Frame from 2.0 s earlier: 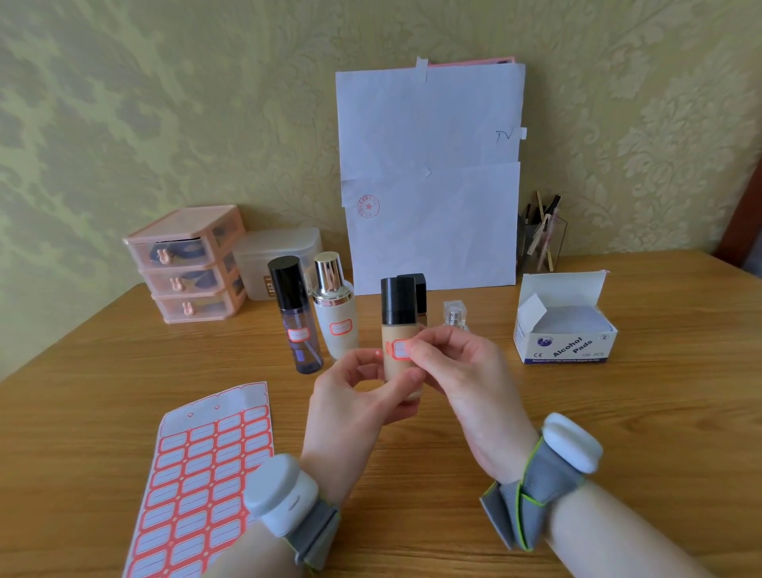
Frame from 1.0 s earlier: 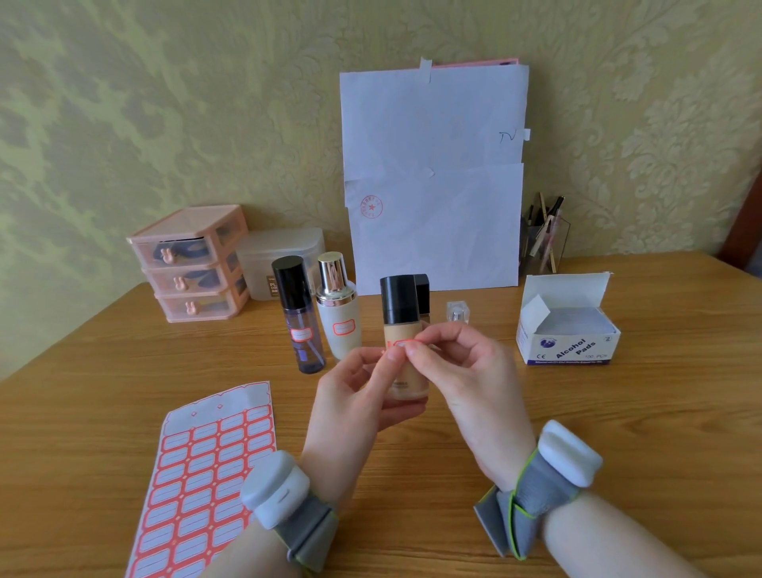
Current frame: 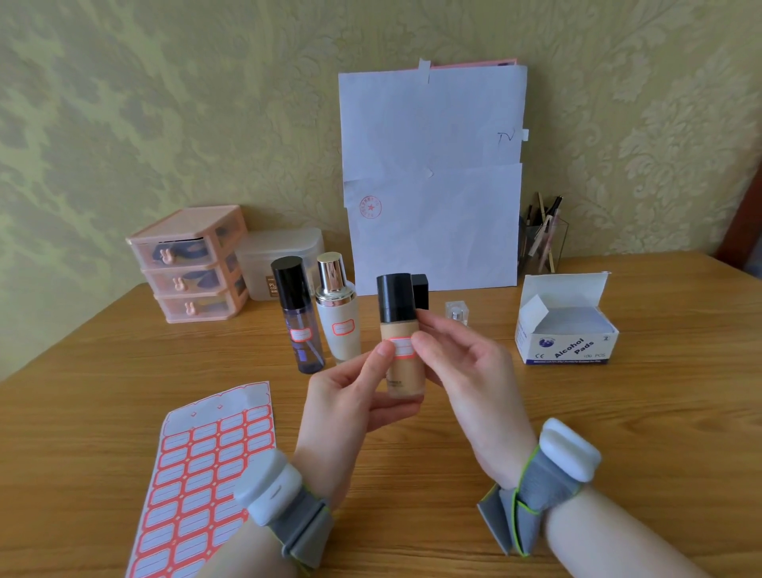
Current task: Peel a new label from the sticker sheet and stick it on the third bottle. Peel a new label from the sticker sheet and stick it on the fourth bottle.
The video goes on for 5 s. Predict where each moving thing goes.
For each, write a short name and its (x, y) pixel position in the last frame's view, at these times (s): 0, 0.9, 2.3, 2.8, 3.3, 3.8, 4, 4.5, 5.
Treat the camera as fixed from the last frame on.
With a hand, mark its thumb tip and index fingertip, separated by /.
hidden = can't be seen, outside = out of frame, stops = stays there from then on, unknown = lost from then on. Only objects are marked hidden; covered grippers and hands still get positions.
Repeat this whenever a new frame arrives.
round beige foundation bottle with black cap: (400, 335) (400, 337) (406, 336) (394, 351) (387, 352) (384, 336) (382, 334) stops
red-bordered white label: (402, 347) (402, 349) (406, 356) (396, 370) (388, 371) (384, 354) (384, 350) stops
left hand: (389, 340)/(411, 342) (386, 348)/(411, 349) (378, 361)/(387, 350) (379, 368)/(381, 349) (371, 373)/(363, 359) (386, 356)/(372, 360) (379, 355)/(371, 361) (296, 354)/(297, 372) (206, 402)/(212, 399)
right hand: (415, 337)/(409, 308) (418, 340)/(405, 308) (389, 369)/(395, 340) (373, 375)/(391, 345) (385, 385)/(400, 356) (384, 354)/(389, 360) (381, 353)/(390, 368) (364, 349)/(372, 372) (247, 425)/(262, 397)

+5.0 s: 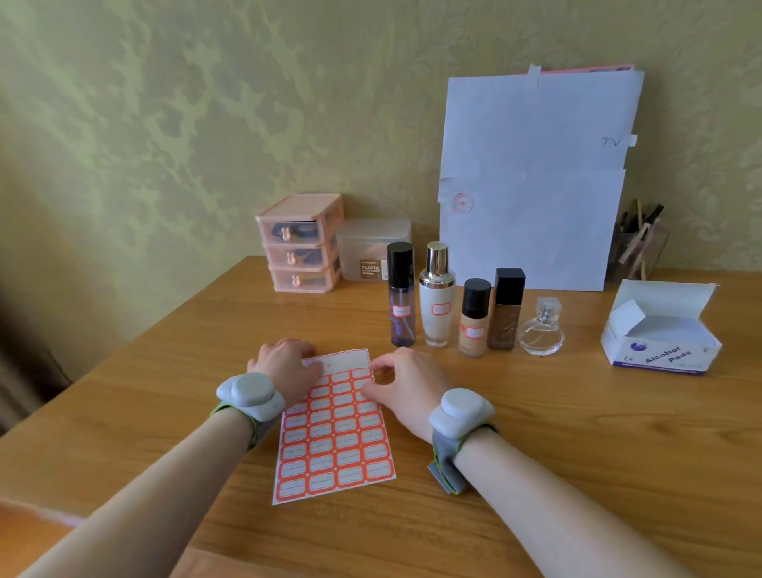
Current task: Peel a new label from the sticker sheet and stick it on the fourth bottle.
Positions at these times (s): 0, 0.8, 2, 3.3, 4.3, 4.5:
sheet of red-bordered stickers: (335, 421) (344, 424) (398, 393) (418, 401) (424, 411) (421, 413)
red-bordered white label: (318, 381) (301, 388) (360, 336) (394, 338) stops
red-bordered white label: (339, 377) (322, 383) hidden hidden hidden hidden
left hand: (318, 358)/(319, 357) (315, 365)/(306, 362) (355, 341)/(360, 349) (375, 344)/(381, 342) (379, 353)/(384, 351) (374, 354)/(378, 357)
right hand: (357, 380)/(366, 360) (358, 376)/(367, 347) (362, 341)/(360, 333) (382, 339)/(379, 330) (391, 337)/(388, 343) (397, 333)/(397, 346)

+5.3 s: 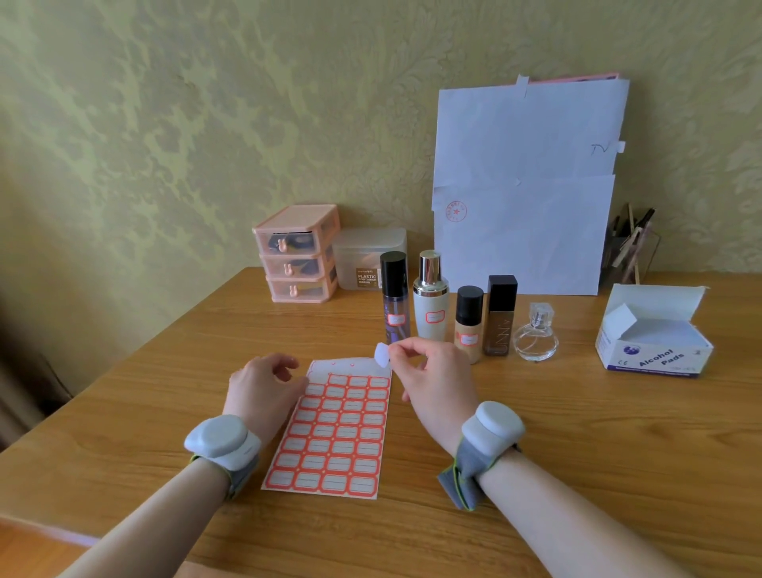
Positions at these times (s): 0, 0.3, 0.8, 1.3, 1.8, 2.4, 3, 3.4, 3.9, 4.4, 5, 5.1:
square brown foundation bottle with black cap: (499, 315) (499, 315) (499, 315) (499, 315) (499, 315) (499, 315) (493, 315) (500, 320) (509, 319) (516, 325) stops
red-bordered white label: (382, 354) (387, 351) (418, 341) (467, 344) (517, 338) (546, 331) (542, 334) (540, 340) (539, 333) (534, 330) (525, 334) (528, 334)
left hand: (307, 371)/(301, 364) (378, 337)/(383, 355) (415, 333)/(416, 346) (452, 337)/(455, 348) (486, 336)/(493, 341) (497, 334)/(482, 316) (498, 332)/(488, 319) (499, 335)/(486, 322) (514, 338)/(512, 329) (515, 355)/(510, 329) stops
right hand: (391, 343)/(386, 358) (390, 344)/(389, 352) (419, 344)/(419, 341) (484, 337)/(476, 336) (533, 335)/(524, 335) (558, 329)/(554, 330) (555, 333)/(549, 332) (550, 337)/(545, 334) (547, 331)/(541, 326) (543, 329)/(537, 330) (532, 332)/(529, 334) (535, 332)/(531, 334)

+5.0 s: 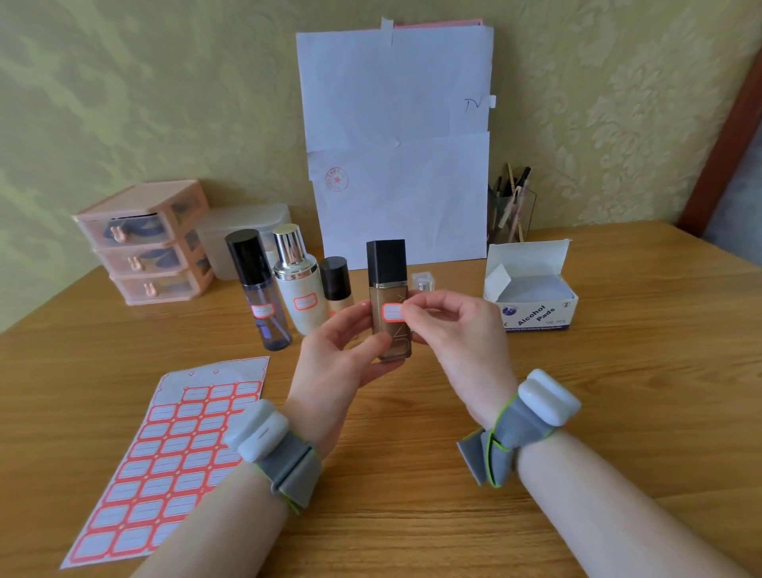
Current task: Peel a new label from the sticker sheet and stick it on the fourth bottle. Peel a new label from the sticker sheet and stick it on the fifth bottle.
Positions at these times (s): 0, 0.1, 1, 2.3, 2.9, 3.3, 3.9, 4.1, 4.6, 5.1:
square brown foundation bottle with black cap: (389, 300) (391, 301) (379, 303) (382, 318) (386, 324) (384, 318) (376, 296) stops
sheet of red-bordered stickers: (180, 449) (180, 449) (180, 449) (180, 449) (180, 449) (180, 449) (180, 449) (180, 449) (173, 448) (226, 433)
red-bordered white label: (393, 311) (396, 310) (381, 311) (384, 333) (387, 342) (386, 336) (377, 312) stops
red-bordered white label: (195, 393) (195, 393) (195, 393) (195, 393) (195, 393) (195, 393) (195, 393) (196, 393) (200, 392) (239, 364)
left hand: (391, 333)/(381, 302) (392, 335)/(381, 302) (377, 319)/(383, 310) (371, 331)/(376, 310) (368, 348)/(373, 315) (379, 341)/(370, 344) (332, 323)/(330, 341) (246, 344)/(247, 366) (172, 383)/(190, 355) (205, 386)/(173, 342)
right hand: (401, 307)/(396, 310) (404, 307)/(399, 310) (394, 314)/(405, 280) (391, 332)/(381, 304) (403, 342)/(386, 312) (390, 342)/(393, 340) (388, 318)/(386, 338) (328, 337)/(323, 349) (229, 392)/(242, 358) (282, 334)/(283, 325)

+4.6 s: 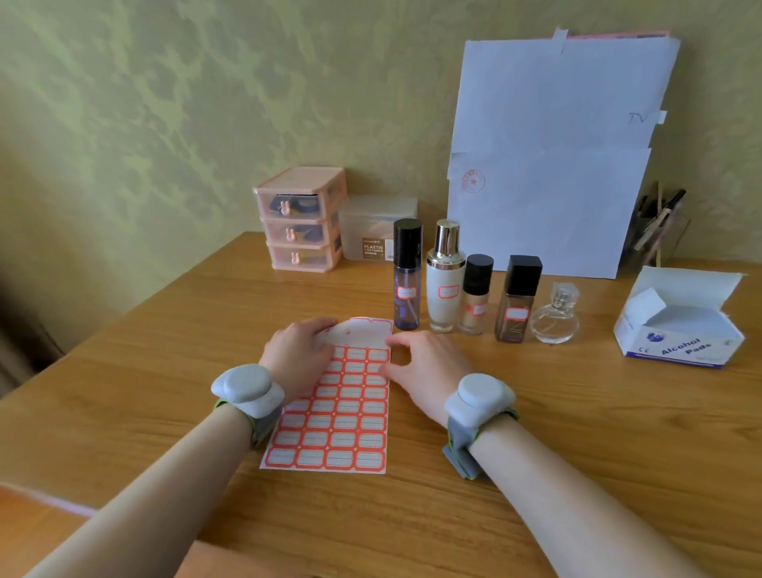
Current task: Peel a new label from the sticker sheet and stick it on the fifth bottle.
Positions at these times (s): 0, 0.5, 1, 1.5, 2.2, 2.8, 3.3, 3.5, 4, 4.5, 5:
sheet of red-bordered stickers: (337, 393) (390, 391) (413, 397) (418, 401) (424, 392) (405, 384) (362, 394) (378, 397) stops
red-bordered white label: (337, 353) (379, 335) (399, 328) (407, 331) (390, 322) (408, 324) (407, 326) (413, 326) (449, 319) (538, 311) (588, 323)
left hand: (326, 341)/(336, 320) (360, 348)/(330, 306) (384, 335)/(357, 289) (393, 335)/(370, 296) (393, 328)/(369, 288) (375, 338)/(351, 297) (334, 337)/(311, 296) (349, 325)/(349, 324) (444, 312)/(448, 329) (515, 308)/(529, 318) (552, 332)/(540, 295)
right hand: (374, 358)/(382, 331) (432, 316)/(434, 309) (391, 337)/(393, 326) (392, 341)/(401, 327) (405, 327)/(401, 322) (412, 313)/(409, 322) (412, 318)/(408, 329) (417, 318)/(413, 326) (451, 326)/(451, 318) (553, 306)/(547, 309) (603, 320)/(592, 321)

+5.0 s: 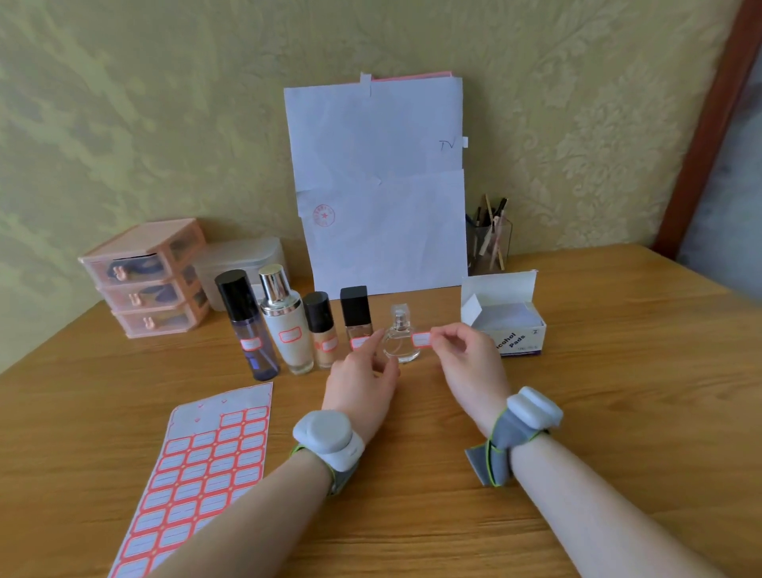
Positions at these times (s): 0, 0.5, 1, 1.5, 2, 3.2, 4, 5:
red-bordered white label: (421, 338) (426, 340) (432, 327) (404, 339) (405, 341) (400, 343) (403, 346) (405, 360)
left hand: (393, 353)/(381, 319) (397, 344)/(393, 326) (397, 342)/(386, 323) (383, 337)/(389, 328) (389, 342)/(383, 325) (397, 343)/(398, 331) (388, 347)/(396, 331) (394, 355)/(381, 353)
right hand: (433, 333)/(426, 335) (436, 336)/(428, 340) (442, 324)/(432, 330) (416, 337)/(411, 343) (416, 337)/(414, 343) (409, 335)/(406, 317) (424, 334)/(413, 318) (413, 352)/(409, 330)

